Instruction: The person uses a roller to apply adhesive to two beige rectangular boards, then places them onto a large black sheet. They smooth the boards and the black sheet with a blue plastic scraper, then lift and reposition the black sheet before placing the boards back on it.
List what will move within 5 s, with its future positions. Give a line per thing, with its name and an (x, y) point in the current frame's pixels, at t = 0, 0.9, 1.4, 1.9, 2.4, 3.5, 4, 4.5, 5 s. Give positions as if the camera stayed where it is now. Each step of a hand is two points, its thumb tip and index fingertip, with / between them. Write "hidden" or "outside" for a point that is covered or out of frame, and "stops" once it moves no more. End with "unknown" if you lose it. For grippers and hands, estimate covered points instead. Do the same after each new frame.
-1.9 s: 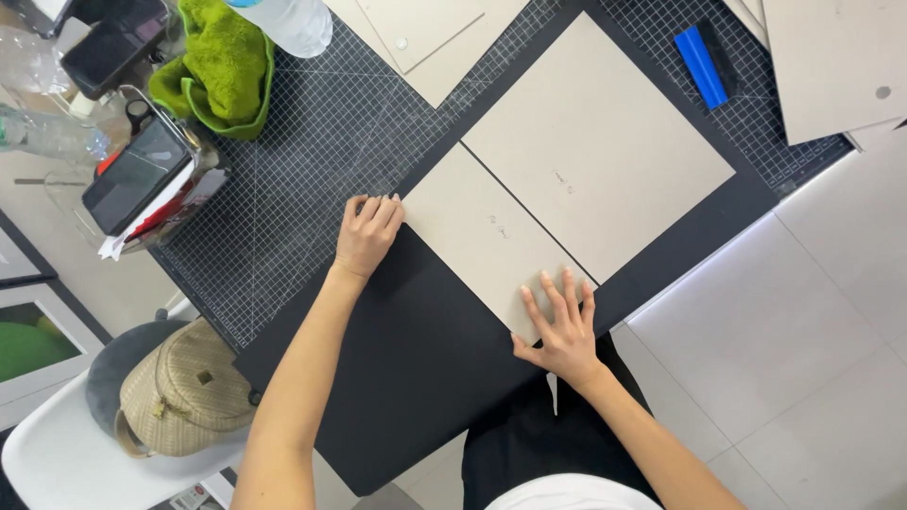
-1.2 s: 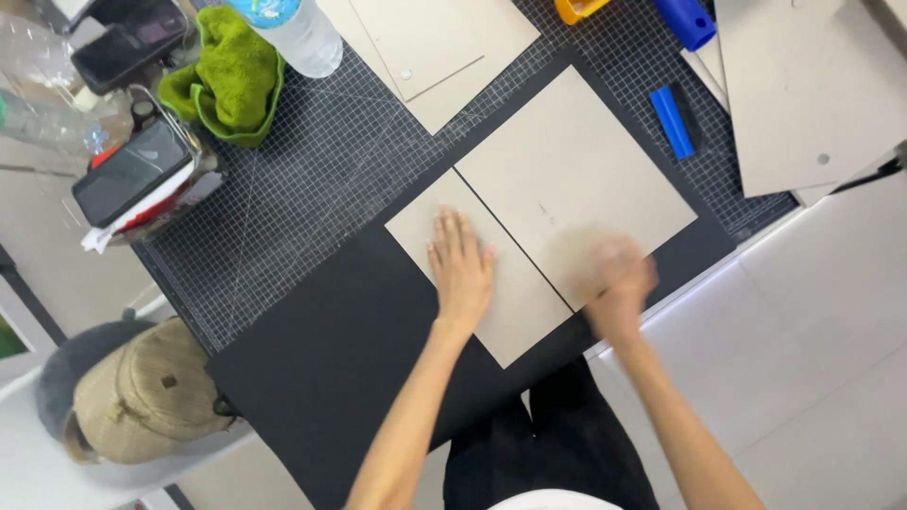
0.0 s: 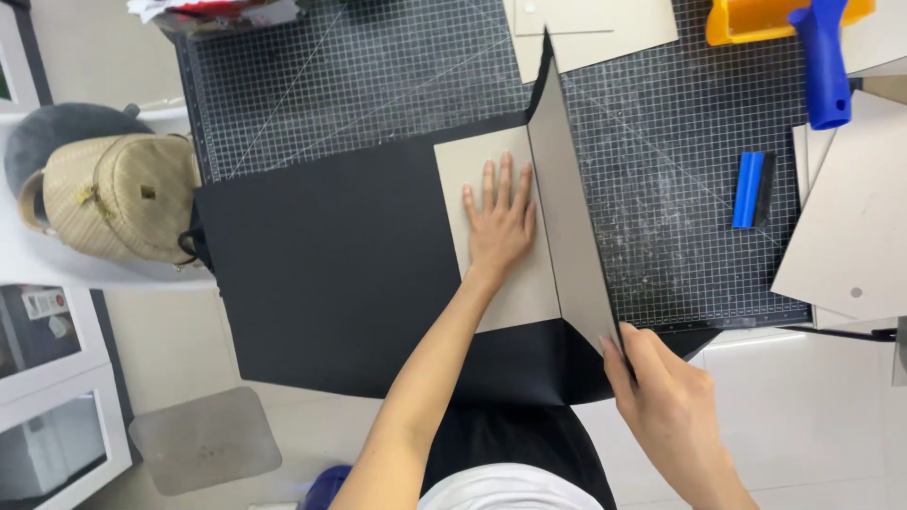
large black sheet: (446, 269) (421, 270) (431, 253) (434, 249) (436, 261) (481, 250) (485, 237) stops
wide beige board: (574, 220) (578, 209) (596, 206) (581, 209) (582, 213) (641, 203) stops
left hand: (533, 202)/(528, 164) (467, 179)/(441, 153) (461, 180)/(441, 151) (459, 181)/(441, 150) (471, 182)/(440, 148) (531, 128)/(508, 93) (534, 129)/(511, 96) (501, 205)/(485, 162) (479, 307)/(464, 243)
right hand: (612, 343)/(621, 341) (629, 339)/(641, 344) (662, 332)/(679, 339) (634, 336)/(646, 350) (634, 334)/(647, 342) (723, 299)/(754, 321) (539, 302)/(588, 267) (552, 298)/(574, 270) (469, 328)/(542, 300)

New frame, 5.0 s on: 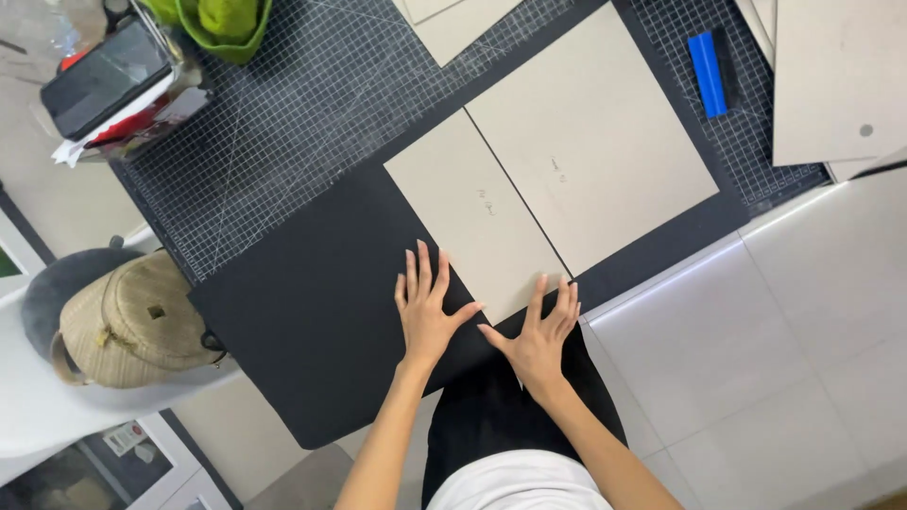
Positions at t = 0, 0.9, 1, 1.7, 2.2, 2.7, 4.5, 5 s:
large black sheet: (461, 234) (461, 234) (461, 234) (461, 234) (461, 234) (461, 234) outside outside
wide beige board: (591, 144) (591, 144) (591, 144) (591, 144) (591, 144) (591, 144) (629, 297) hidden
narrow beige board: (478, 217) (478, 217) (478, 217) (478, 217) (478, 217) (478, 217) (628, 407) hidden
left hand: (483, 306)/(444, 252) (487, 307)/(427, 242) (488, 307)/(427, 243) (479, 192)/(455, 150) (469, 106)/(415, 75) (521, 271)/(489, 243) (525, 358)/(539, 348) outside
right hand: (483, 328)/(540, 276) (487, 320)/(517, 279) (491, 319)/(517, 278) (475, 276)/(483, 226) (460, 291)/(459, 239) (509, 251)/(510, 219) unknown

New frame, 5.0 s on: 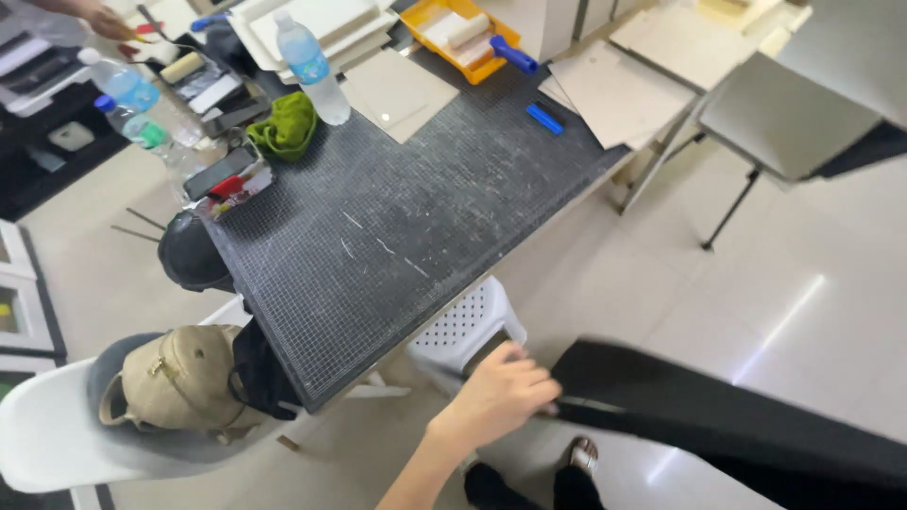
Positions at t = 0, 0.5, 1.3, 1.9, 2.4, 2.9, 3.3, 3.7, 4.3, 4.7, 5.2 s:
large black sheet: (737, 432) (572, 280) (425, 209) (407, 204) stops
blue plastic scraper: (546, 118) (546, 118) (546, 118) (573, 125) (361, 230) (333, 201) (333, 195) (338, 180) (370, 232) (370, 261) (372, 283)
left hand: (560, 396)/(544, 398) (378, 332)/(363, 310) (315, 214)/(295, 191) (340, 239)/(321, 224) (337, 236)/(318, 222) stops

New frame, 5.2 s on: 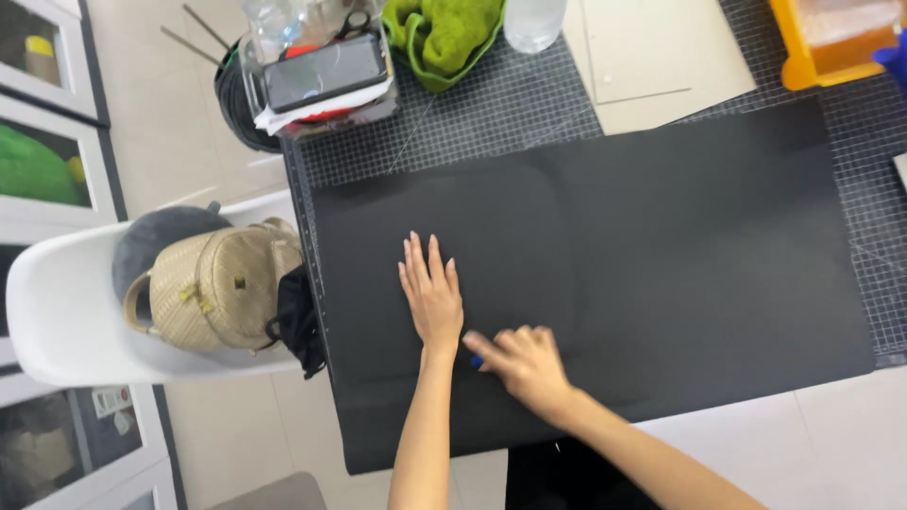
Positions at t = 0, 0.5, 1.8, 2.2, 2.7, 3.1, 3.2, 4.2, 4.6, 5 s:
blue plastic scraper: (482, 361) (588, 304) (563, 132) (569, 151) (592, 312) (596, 338) (545, 290) (543, 154) (580, 181) (605, 380)
left hand: (451, 262)/(434, 238) (451, 261)/(435, 239) (453, 258)/(435, 236) (474, 260)/(436, 233) (477, 261)/(433, 234) (474, 270)/(447, 240) (485, 276)/(481, 247) (487, 278)/(490, 248) stops
right hand: (496, 353)/(486, 338) (580, 313)/(590, 295) (551, 151)/(563, 112) (564, 164)/(578, 129) (590, 322)/(602, 288) (600, 348)/(604, 314) (546, 297)/(545, 262) (545, 158)/(528, 138) (592, 185)/(579, 170) (602, 401)/(580, 387)

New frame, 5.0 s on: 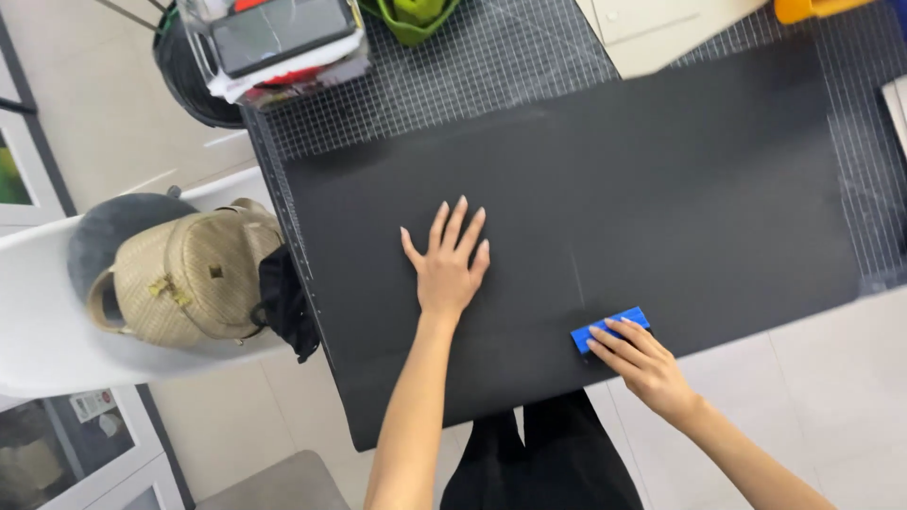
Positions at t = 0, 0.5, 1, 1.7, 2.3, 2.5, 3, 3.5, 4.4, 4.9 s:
blue plastic scraper: (611, 331) (556, 329) (524, 330) (481, 331) (473, 306) (467, 282) (445, 183) (459, 217) (484, 281) (440, 110)
left hand: (482, 241)/(483, 211) (485, 241)/(482, 211) (437, 235)/(438, 208) (422, 236)/(418, 211) (427, 234)/(420, 208) (420, 236)/(413, 207) (392, 234)/(381, 201) (390, 235)/(380, 201) (400, 235)/(393, 204) (402, 240)/(394, 208)
right hand: (610, 352)/(587, 341) (559, 349)/(538, 334) (433, 367)/(420, 362) (470, 339)/(471, 324) (465, 317)/(470, 302) (458, 296)/(465, 284) (437, 200)/(445, 186) (444, 145)/(444, 139) (476, 285)/(498, 278) (437, 118)/(457, 100)

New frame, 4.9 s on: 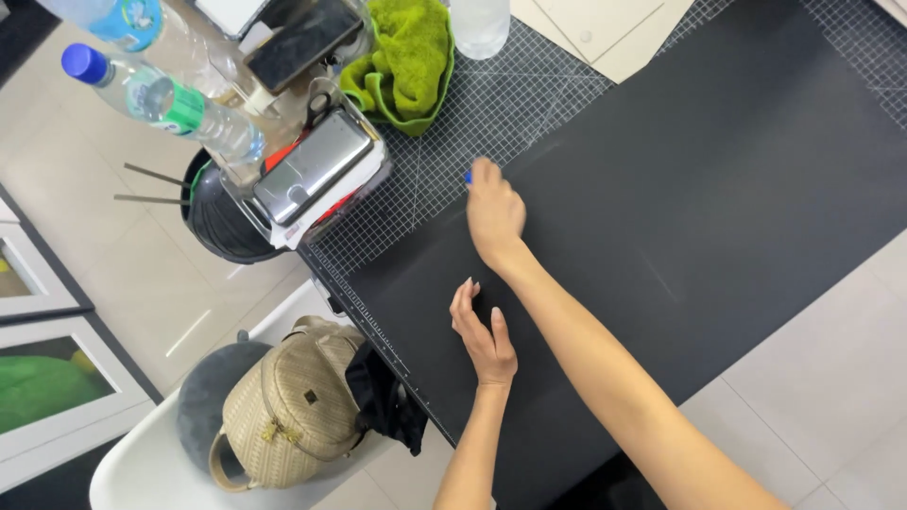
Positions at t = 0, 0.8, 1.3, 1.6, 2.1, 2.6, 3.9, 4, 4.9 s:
blue plastic scraper: (472, 178) (543, 241) (559, 279) (528, 223) (564, 309) (586, 345) (582, 173) (514, 232) (599, 284)
right hand: (472, 186)/(485, 165) (547, 236)/(529, 216) (558, 266)/(540, 247) (533, 236)/(521, 215) (560, 304)/(542, 281) (584, 333)/(563, 319) (559, 187)/(588, 157) (522, 231)/(550, 200) (600, 283)/(626, 253)

